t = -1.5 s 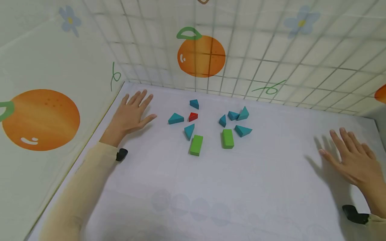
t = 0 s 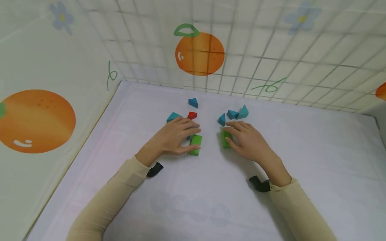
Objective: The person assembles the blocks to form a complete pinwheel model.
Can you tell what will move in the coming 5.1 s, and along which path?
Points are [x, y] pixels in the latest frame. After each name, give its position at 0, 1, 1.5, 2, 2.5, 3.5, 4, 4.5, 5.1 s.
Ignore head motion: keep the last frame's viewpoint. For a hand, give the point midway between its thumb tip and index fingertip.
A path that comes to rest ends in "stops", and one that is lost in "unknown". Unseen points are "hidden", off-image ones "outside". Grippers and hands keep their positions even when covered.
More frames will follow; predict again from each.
green rectangular block: [195, 145] [196, 146] [199, 149] [201, 149] [202, 149] [206, 149] [206, 150] [207, 150] [209, 151]
green rectangular block: [226, 139] [227, 139] [225, 138] [226, 138] [225, 137] [217, 136] [216, 134] [213, 134] [211, 133]
left hand: [199, 139] [198, 145] [201, 148] [203, 148] [199, 152] [203, 152] [201, 155] [203, 155] [204, 156]
right hand: [223, 134] [220, 139] [219, 139] [223, 137] [226, 141] [220, 141] [219, 141] [217, 142] [215, 142]

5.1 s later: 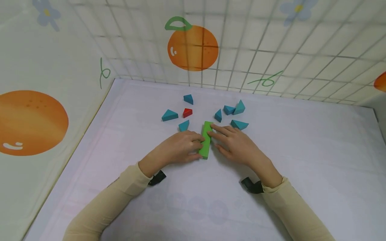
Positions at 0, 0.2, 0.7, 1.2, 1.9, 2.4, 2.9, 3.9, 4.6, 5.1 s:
left hand: [200, 153] [200, 153] [199, 154] [201, 153] [201, 153] [200, 153] [204, 147] stops
right hand: [211, 140] [211, 140] [210, 140] [210, 140] [231, 127] [235, 127] [236, 128] [231, 123] [217, 120] [213, 122]

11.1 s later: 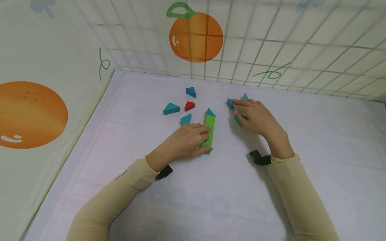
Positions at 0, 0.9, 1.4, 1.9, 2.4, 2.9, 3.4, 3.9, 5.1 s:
large teal triangular block: [239, 120] [240, 120] [236, 119] [223, 114] [217, 112] stops
right hand: [233, 109] [237, 109] [240, 120] [228, 116] [221, 114] [219, 117] [216, 117] stops

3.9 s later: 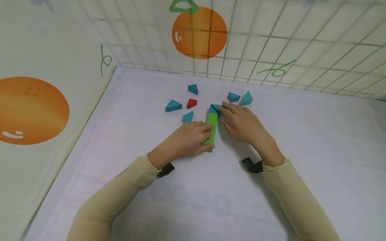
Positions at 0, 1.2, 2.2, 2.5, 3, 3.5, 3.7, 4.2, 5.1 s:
right hand: [220, 115] [219, 116] [214, 118] [215, 118] [215, 118] [214, 118] [215, 118] [215, 117] [228, 102]

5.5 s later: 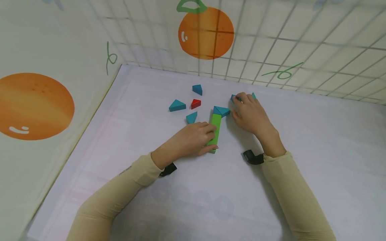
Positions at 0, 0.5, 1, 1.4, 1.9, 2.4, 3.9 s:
blue trapezoid block: [236, 98] [233, 99] [225, 101] [225, 102] [222, 103] [221, 104] [217, 105]
right hand: [232, 104] [232, 104] [224, 106] [223, 106] [221, 108] [220, 109] [216, 111]

